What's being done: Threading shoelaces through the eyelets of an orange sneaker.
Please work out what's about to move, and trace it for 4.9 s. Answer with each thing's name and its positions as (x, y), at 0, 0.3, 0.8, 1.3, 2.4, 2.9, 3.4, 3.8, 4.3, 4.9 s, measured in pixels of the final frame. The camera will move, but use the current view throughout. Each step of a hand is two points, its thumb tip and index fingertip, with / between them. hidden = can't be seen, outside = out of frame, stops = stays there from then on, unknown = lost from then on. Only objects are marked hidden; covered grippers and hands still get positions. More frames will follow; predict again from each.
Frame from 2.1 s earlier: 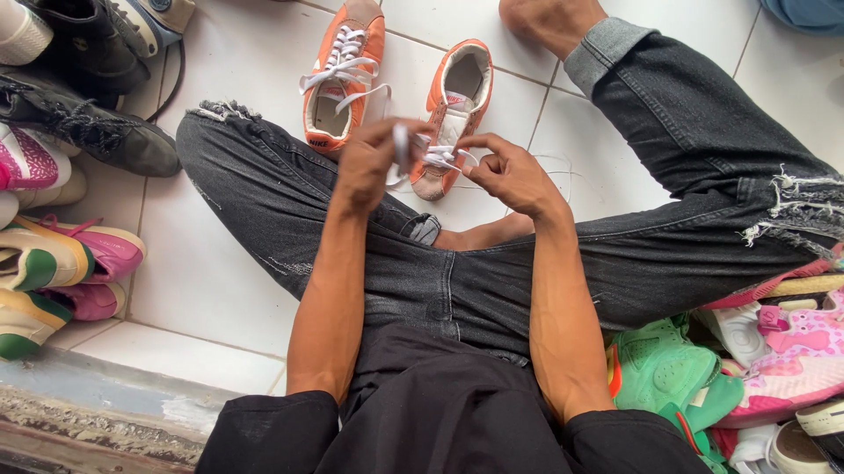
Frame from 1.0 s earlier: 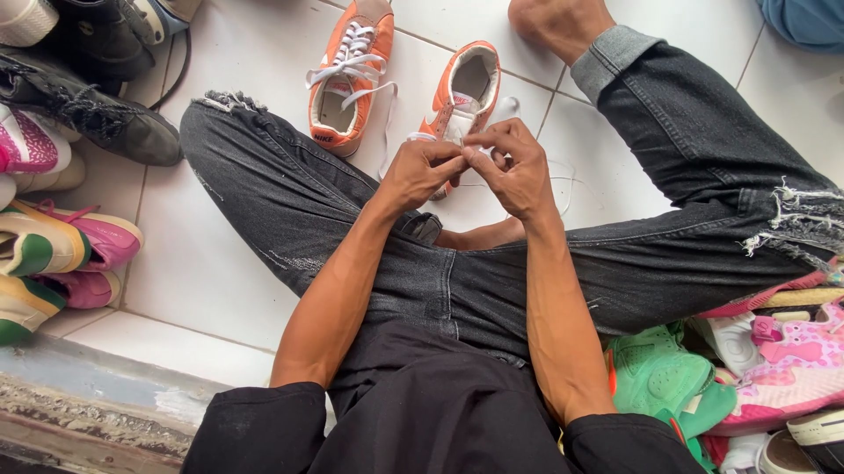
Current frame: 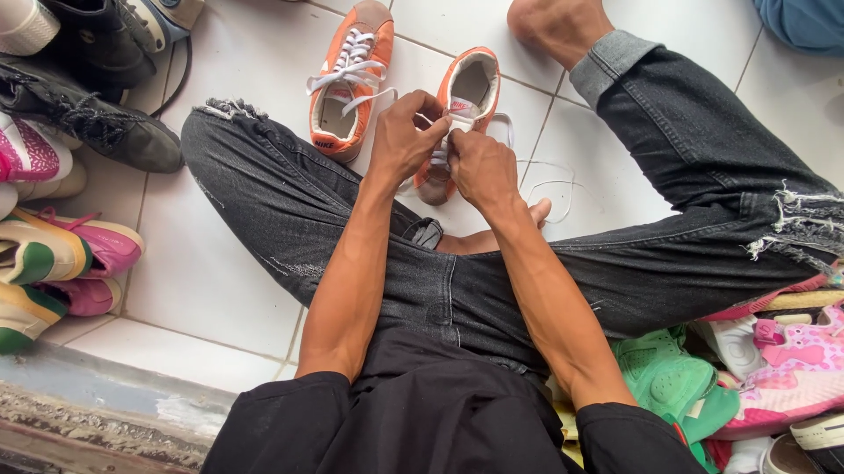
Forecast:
left hand: (451, 120)/(440, 114) (451, 120)/(442, 113) (440, 139)/(440, 131) (429, 137)/(426, 137) (438, 136)/(433, 140) (351, 88)/(360, 104) (442, 146)/(440, 139) (414, 119)/(414, 117) (393, 108)/(387, 89) (435, 136)/(425, 139)
right hand: (455, 153)/(454, 153) (454, 149)/(451, 151) (450, 139)/(445, 138) (447, 144)/(442, 146) (448, 144)/(444, 152) (446, 147)/(444, 154) (448, 142)/(446, 150) (443, 146)/(442, 153) (447, 143)/(446, 150) (457, 143)/(473, 158)

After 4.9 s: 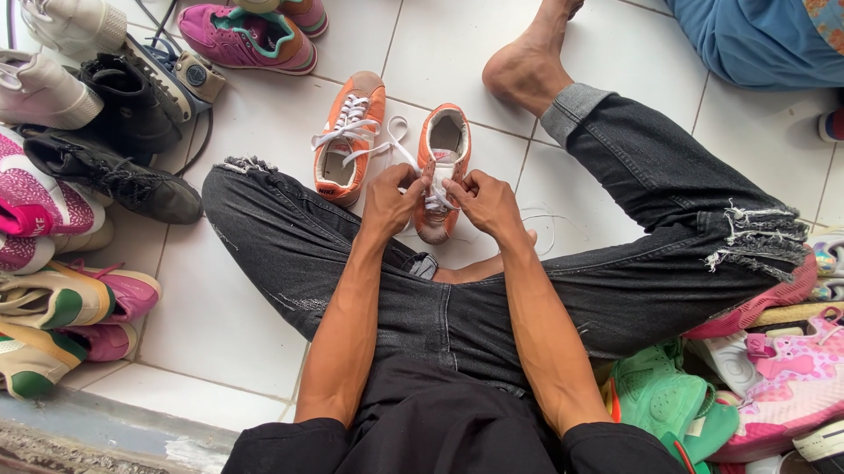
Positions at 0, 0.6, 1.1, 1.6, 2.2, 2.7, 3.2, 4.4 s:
white shoelace: (435, 199) (425, 190) (434, 199) (431, 197) (445, 191) (446, 180) (458, 196) (427, 187)
left hand: (427, 181)/(418, 184) (384, 151)/(386, 161) (428, 176)/(420, 184) (413, 173)/(410, 190) (435, 183)/(438, 162) (410, 194)/(412, 188) (456, 204)/(455, 179) (393, 180)/(395, 152)
right hand: (446, 186)/(462, 198) (448, 182)/(462, 203) (450, 184)/(461, 203) (447, 187)/(457, 203) (469, 166)/(464, 162) (509, 151)/(497, 148) (457, 179)/(450, 180) (429, 193)/(427, 175)

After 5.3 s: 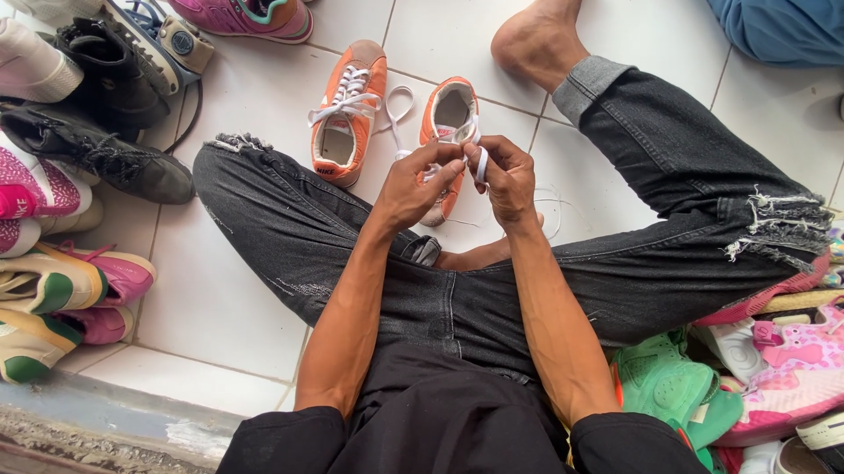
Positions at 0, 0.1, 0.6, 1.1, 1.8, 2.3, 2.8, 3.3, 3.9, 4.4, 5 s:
white shoelace: (467, 155) (468, 155) (474, 159) (456, 161) (430, 176) (434, 180) (434, 174) (442, 179) (442, 178) (444, 180) (451, 175)
left hand: (465, 164)/(470, 152) (460, 158)/(472, 156) (466, 169)/(466, 169) (447, 177)/(450, 162) (407, 169)/(411, 177) (443, 180)/(452, 170) (411, 168)/(414, 143) (443, 179)/(448, 167) (437, 164)/(444, 164) (442, 168)/(453, 162) (452, 160)/(453, 168)
right hand: (466, 147)/(466, 149) (467, 146)/(467, 146) (489, 143)/(483, 139) (464, 147)/(465, 151) (442, 186)/(442, 191) (447, 188)/(441, 193) (453, 175)/(447, 175) (450, 182)/(445, 182) (463, 176)/(462, 177) (460, 175)/(461, 176) (466, 173)/(474, 179)

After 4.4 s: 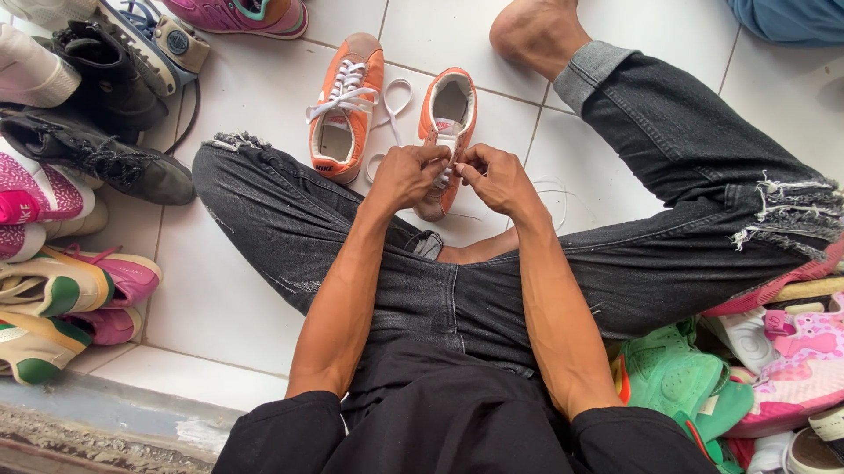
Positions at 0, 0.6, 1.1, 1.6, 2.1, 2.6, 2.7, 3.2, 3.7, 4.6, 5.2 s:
white shoelace: (444, 172) (451, 168) (458, 163) (460, 164) (462, 162) (459, 165) (446, 167) (455, 166) (461, 165) (446, 171) (445, 173)
left hand: (441, 161)/(453, 154) (452, 153)/(453, 161) (456, 150)/(451, 161) (445, 147)/(446, 162) (456, 151)/(453, 158) (445, 139)/(449, 154) (440, 137)/(445, 152) (433, 138)/(439, 147) (439, 158)/(433, 147) (428, 152)/(422, 157) (422, 156)/(416, 160)
right hand: (460, 168)/(461, 168) (466, 166)/(474, 171) (481, 165)/(479, 166) (501, 132)/(501, 132) (473, 160)/(474, 168) (483, 141)/(495, 144) (456, 164)/(475, 152) (488, 156)/(485, 160) (516, 137)/(518, 148) (464, 165)/(472, 168) (463, 165)/(473, 172)

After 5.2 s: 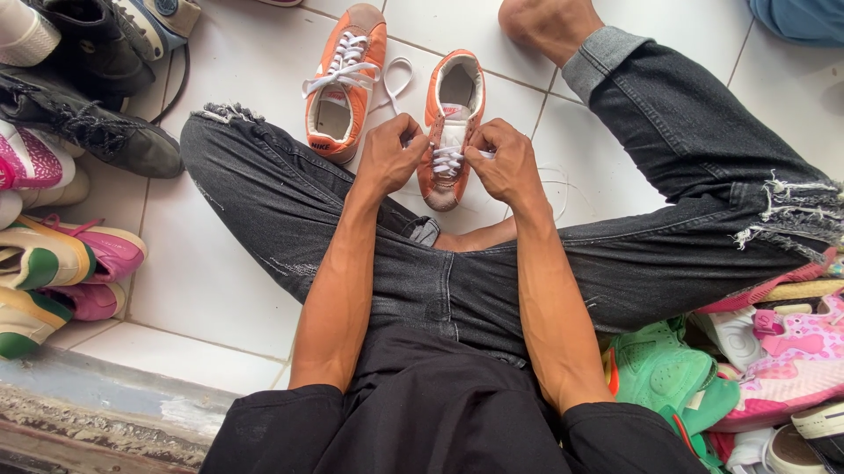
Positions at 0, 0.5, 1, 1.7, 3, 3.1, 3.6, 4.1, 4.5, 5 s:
white shoelace: (447, 159) (452, 159) (446, 152) (430, 153) (455, 155) (454, 157) (441, 161) (445, 161) stops
left hand: (425, 140)/(418, 144) (474, 160)/(471, 145) (446, 126)/(452, 119) (457, 151)/(464, 162) (482, 182)/(473, 190) (482, 191)/(475, 193) (417, 124)/(422, 119) (418, 129)/(423, 124) (419, 124)/(424, 117) (454, 120)/(442, 112)
right hand: (465, 151)/(476, 159) (470, 138)/(471, 170) (460, 156)/(452, 157) (470, 155)/(461, 127) (463, 141)/(464, 126) (460, 138)/(459, 129) (454, 143)/(452, 139) (486, 123)/(483, 117) (488, 121)/(486, 117) (476, 138)/(471, 136)

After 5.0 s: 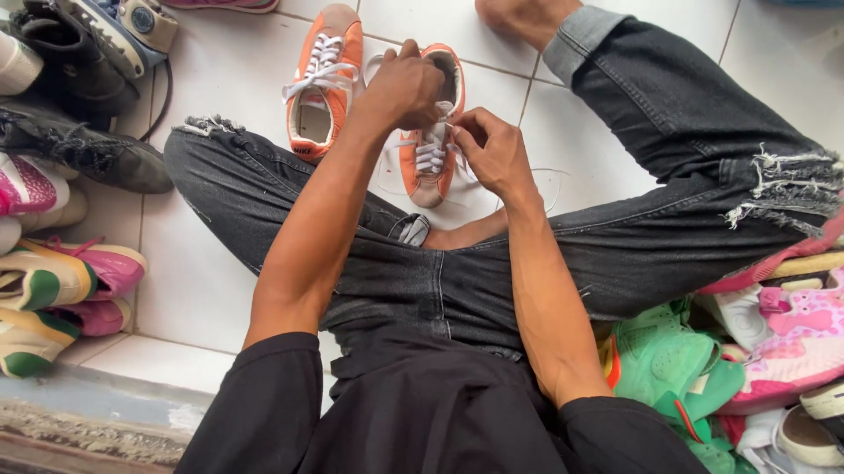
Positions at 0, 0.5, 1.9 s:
right hand: (455, 131)/(450, 130) (460, 145)/(458, 146) (456, 143)/(447, 142)

